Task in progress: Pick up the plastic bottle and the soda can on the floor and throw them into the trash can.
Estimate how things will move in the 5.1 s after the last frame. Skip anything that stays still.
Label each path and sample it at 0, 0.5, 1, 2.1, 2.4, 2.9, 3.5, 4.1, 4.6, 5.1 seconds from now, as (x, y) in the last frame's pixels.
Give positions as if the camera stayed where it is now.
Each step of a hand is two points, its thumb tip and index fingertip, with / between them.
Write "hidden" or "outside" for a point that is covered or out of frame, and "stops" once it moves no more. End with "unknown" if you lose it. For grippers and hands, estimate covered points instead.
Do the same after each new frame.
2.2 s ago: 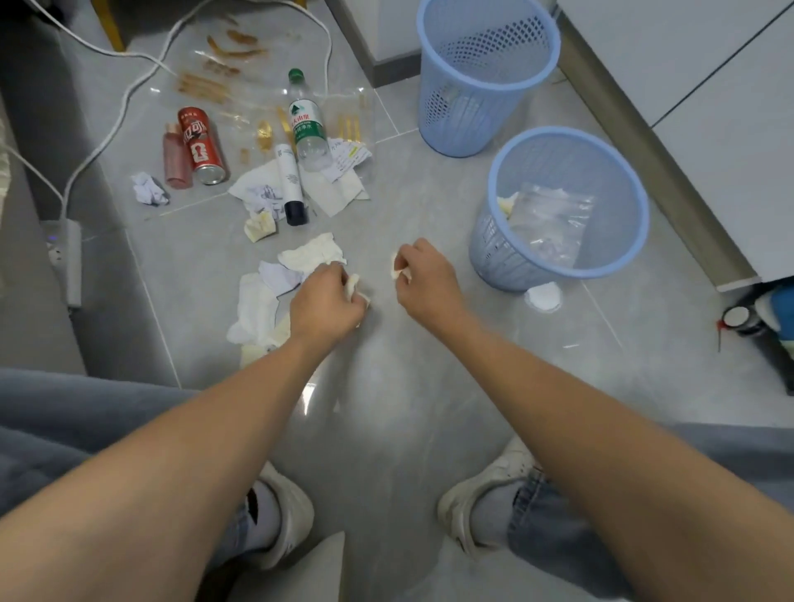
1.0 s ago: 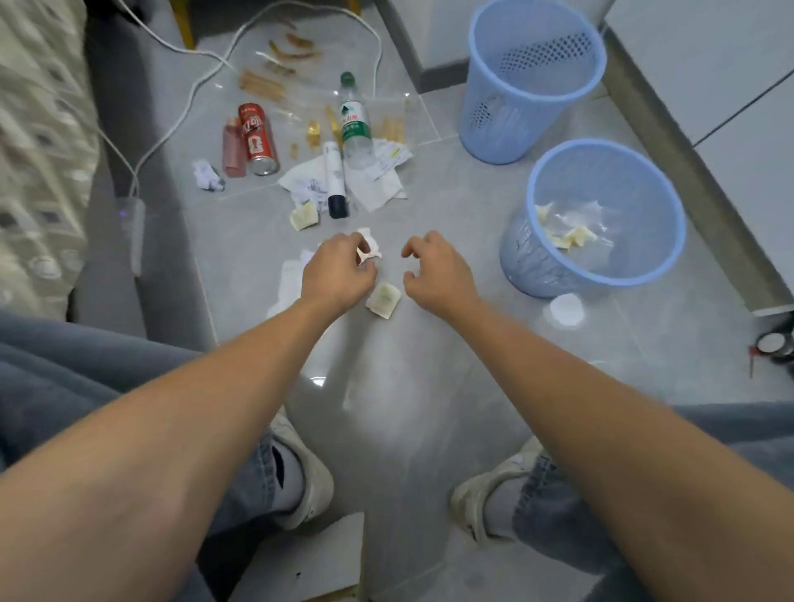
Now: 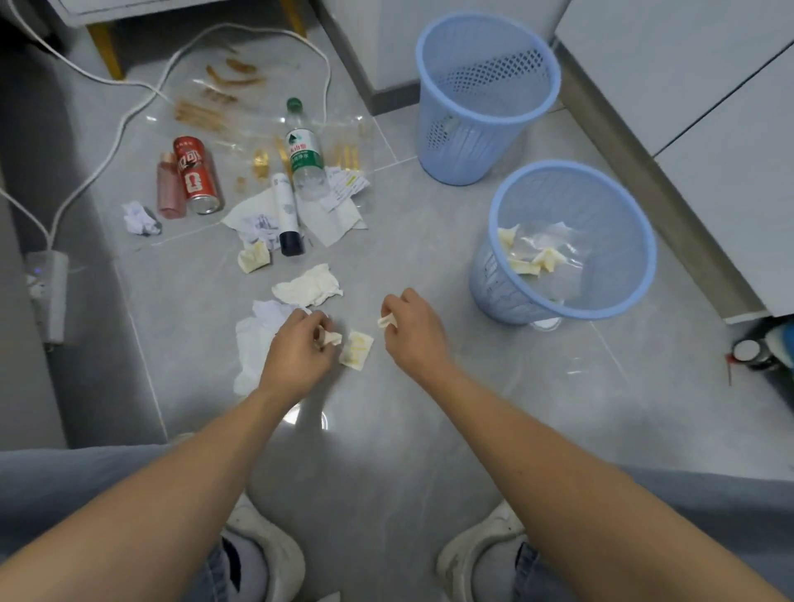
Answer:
pale lavender paper scrap: (270, 312) (270, 312) (270, 312) (270, 312) (270, 312) (270, 312) (276, 308) (289, 329) (415, 230) (534, 261)
pale lavender paper scrap: (314, 323) (314, 323) (314, 323) (314, 323) (314, 323) (314, 323) (314, 323) (337, 336) (478, 240) (560, 242)
small cream paper scrap: (329, 336) (541, 201) (542, 258) (542, 258) (542, 258) hidden hidden hidden hidden hidden
small cream paper scrap: (387, 320) (593, 218) (572, 271) (572, 271) (572, 271) hidden hidden hidden hidden hidden
stained square paper scrap: (356, 350) (356, 350) (356, 350) (364, 357) (442, 252) hidden hidden hidden hidden hidden
flat white tissue: (251, 350) (251, 350) (251, 350) (290, 356) (390, 265) (547, 258) (536, 254) (536, 254) hidden hidden
left hand: (331, 345)/(331, 338) (559, 217)/(567, 198) (402, 265)/(404, 258) (292, 372)/(292, 371) (394, 279)/(393, 277) (580, 237)/(580, 186) (270, 318)/(270, 295) (294, 338)/(281, 315) (424, 242)/(403, 238) (573, 226)/(553, 184)
right hand: (400, 329)/(390, 321) (615, 232)/(611, 217) (479, 272)/(472, 261) (378, 360)/(372, 354) (445, 262)/(447, 249) (596, 234)/(601, 214) (352, 306)/(347, 294) (340, 337)/(334, 327) (474, 246)/(479, 225) (599, 230)/(599, 209)

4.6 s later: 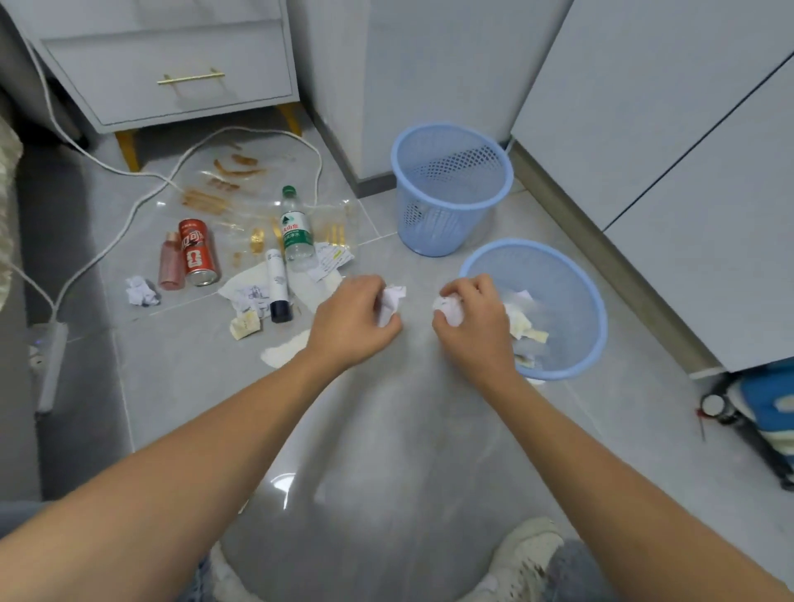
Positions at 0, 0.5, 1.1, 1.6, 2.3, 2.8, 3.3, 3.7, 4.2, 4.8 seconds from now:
crumpled cream tissue: (284, 351) (284, 351) (284, 351) (284, 352) (336, 357) (561, 276) (521, 292) (490, 306) hidden hidden
pale lavender paper scrap: (391, 302) (498, 327) (498, 327) hidden hidden hidden hidden hidden hidden hidden
pale lavender paper scrap: (448, 309) (523, 309) (521, 308) (521, 308) (521, 308) hidden hidden hidden hidden hidden
printed paper and white tissue bunch: (321, 273) (321, 273) (321, 273) (321, 273) (321, 273) (321, 273) (321, 273) (321, 273) (316, 280) (334, 284)
stained cream paper scrap: (231, 490) (231, 490) (231, 490) (260, 450) (302, 393) (536, 297) hidden hidden hidden hidden
left hand: (397, 314)/(378, 311) (525, 299)/(506, 263) (247, 425)/(242, 405) (243, 504)/(256, 451) (297, 390)/(297, 386) (524, 287)/(526, 283) (394, 300)/(396, 304) (246, 336)/(252, 343) (261, 310)/(258, 287) (235, 310)/(239, 302)
right hand: (441, 316)/(445, 298) (548, 301)/(547, 283) (331, 367)/(325, 352) (296, 380)/(285, 352) (354, 362)/(348, 354) (572, 295)/(569, 280) (454, 291)/(442, 282) (325, 316)/(319, 313) (323, 280)/(328, 253) (353, 285)/(343, 280)

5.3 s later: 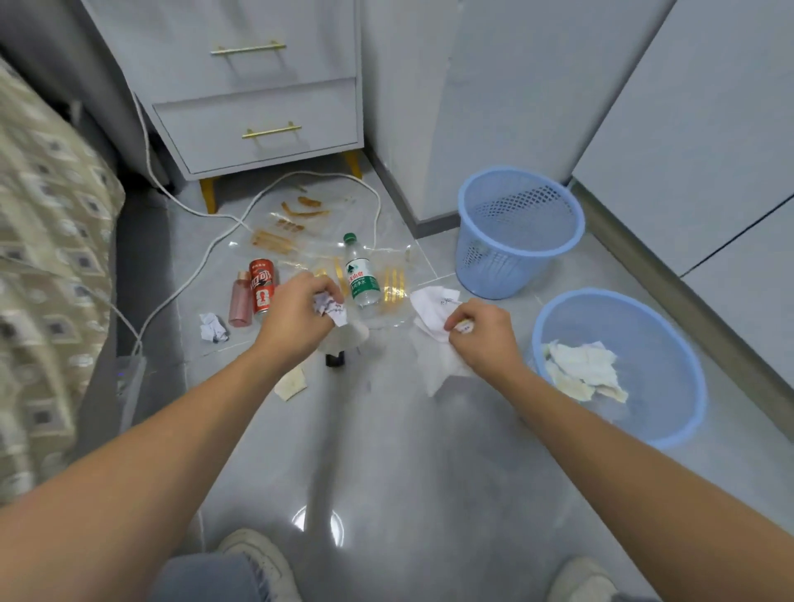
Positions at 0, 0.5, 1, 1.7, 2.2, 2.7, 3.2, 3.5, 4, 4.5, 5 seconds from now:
clear water bottle with green cap: (361, 274) (361, 274) (361, 274) (361, 274) (361, 275) (366, 277) (461, 224) (567, 149) (518, 240) (514, 235) (514, 235)
white tube bottle with dark cap: (335, 348) (335, 348) (335, 348) (335, 348) (334, 317) (337, 305) (405, 194) (501, 154) (499, 231) hidden hidden
scribbled paper and white tissue bunch: (337, 319) (604, 322) (586, 366) hidden hidden hidden (569, 378) (569, 378) (569, 378) hidden hidden
printed paper and white tissue bunch: (437, 333) (669, 345) (628, 378) (618, 375) (618, 375) (618, 375) (618, 375) (618, 375) (618, 375) hidden hidden
left hand: (332, 318)/(342, 306) (609, 311)/(631, 301) (618, 387)/(609, 354) (400, 347)/(404, 348) (345, 330)/(323, 328) (342, 316)/(329, 307) (421, 192)/(400, 186) (513, 144)/(496, 124) (504, 220)/(507, 211) (374, 183)/(371, 187) (233, 272)/(229, 272)
right hand: (461, 337)/(446, 331) (703, 359)/(679, 351) (641, 389)/(620, 376) (487, 330)/(475, 324) (361, 288)/(369, 273) (350, 264)/(360, 234) (446, 199)/(471, 183) (576, 120)/(600, 108) (526, 221)/(537, 201) (423, 223)/(418, 220) (273, 295)/(281, 285)

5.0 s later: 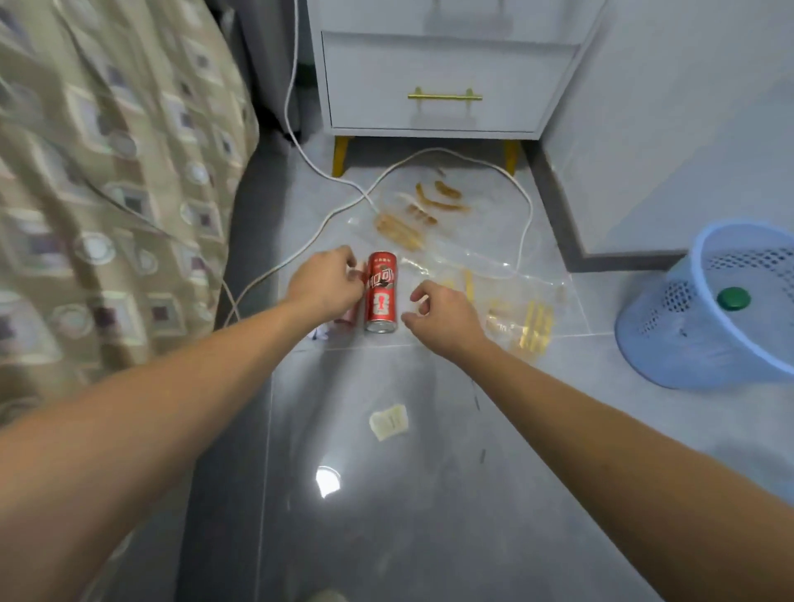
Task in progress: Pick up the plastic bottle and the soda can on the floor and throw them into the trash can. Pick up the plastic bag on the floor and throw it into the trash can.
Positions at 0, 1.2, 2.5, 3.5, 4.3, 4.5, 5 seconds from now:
red soda can: (381, 292) outside (760, 346) stops
small pink bottle: (349, 313) (709, 212) hidden hidden hidden hidden hidden
crumpled white paper ball: (319, 333) (319, 333) (319, 333) (362, 341) outside hidden hidden
yellowish folded paper scrap: (388, 422) (388, 422) (388, 422) (430, 397) outside outside hidden
left hand: (362, 271)/(354, 267) (695, 236)/(694, 189) (429, 332)/(431, 325) (352, 348)/(368, 344) outside outside (568, 327)/(561, 316)
right hand: (403, 314)/(413, 301) (774, 246)/outside (515, 364)/(517, 343) (437, 403)/(431, 394) outside outside (640, 384)/(640, 375)

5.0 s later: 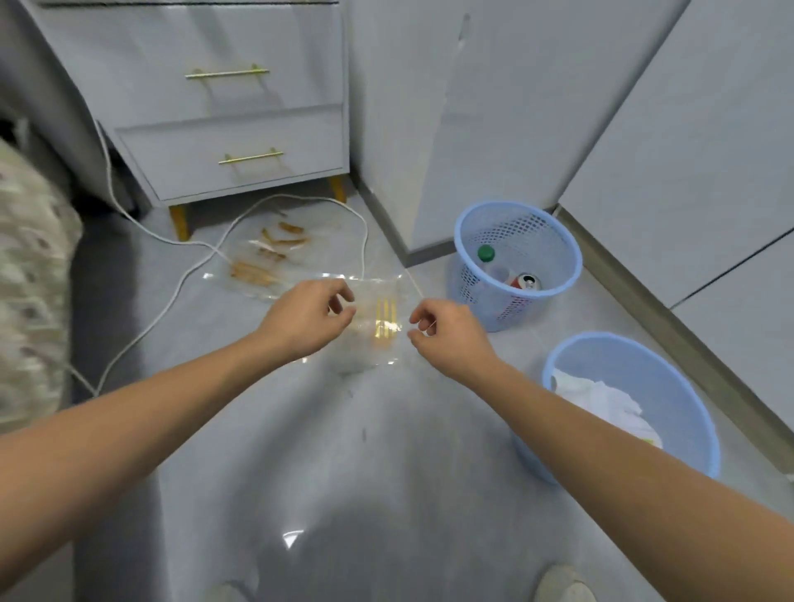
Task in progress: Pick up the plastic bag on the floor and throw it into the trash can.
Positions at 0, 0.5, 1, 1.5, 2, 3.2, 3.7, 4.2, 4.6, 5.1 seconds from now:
clear plastic bag with gold print: (362, 323) (342, 322) (350, 349) (361, 344) (329, 330) (444, 254) (669, 287) (608, 405) (575, 415) (581, 425)
left hand: (352, 309)/(351, 303) (293, 346)/(267, 328) (291, 353)/(288, 321) (302, 349)/(303, 357) (266, 299)/(281, 295) (397, 223)/(412, 217) (614, 257)/(645, 246) (575, 439)/(586, 409) (571, 434)/(578, 407) (630, 333)/(611, 314)
right hand: (413, 333)/(412, 327) (362, 302)/(358, 279) (366, 316)/(373, 306) (396, 334)/(399, 327) (399, 306)/(373, 310) (488, 240)/(468, 225) (715, 293)/(716, 263) (638, 433)/(636, 405) (601, 444)/(584, 418) (669, 373)/(645, 349)

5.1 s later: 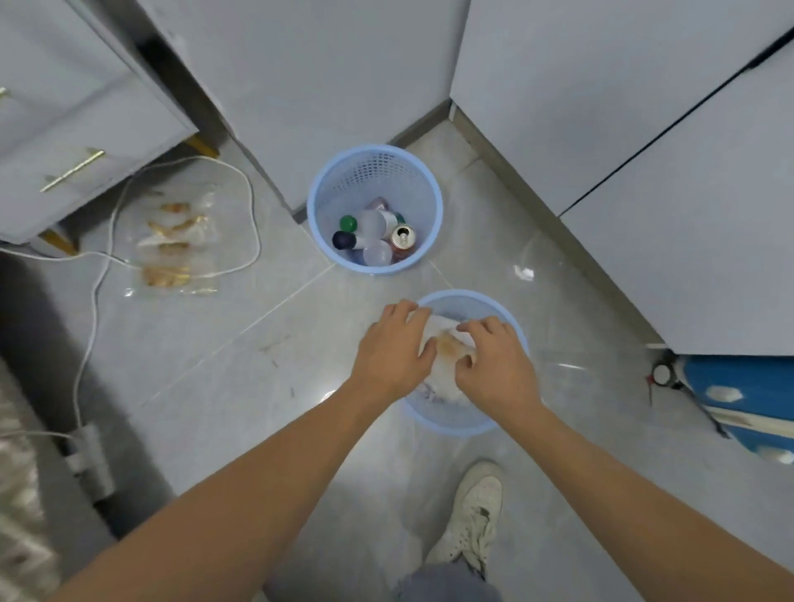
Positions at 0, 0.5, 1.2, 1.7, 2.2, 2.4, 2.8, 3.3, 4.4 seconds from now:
clear plastic bag with gold print: (174, 241) (174, 241) (176, 244) (188, 248) (162, 250) (115, 237) outside (133, 356) (313, 296)
left hand: (433, 335)/(428, 309) (80, 267)/(81, 248) (100, 245)/(92, 239) (121, 239)/(119, 235) (61, 254)/(54, 247) outside outside outside outside/(79, 169)
right hand: (469, 360)/(461, 333) (150, 266)/(150, 258) (174, 243)/(184, 228) (194, 230)/(213, 215) (161, 234)/(163, 221) (106, 215)/(100, 200) outside outside (331, 219)/(299, 200)

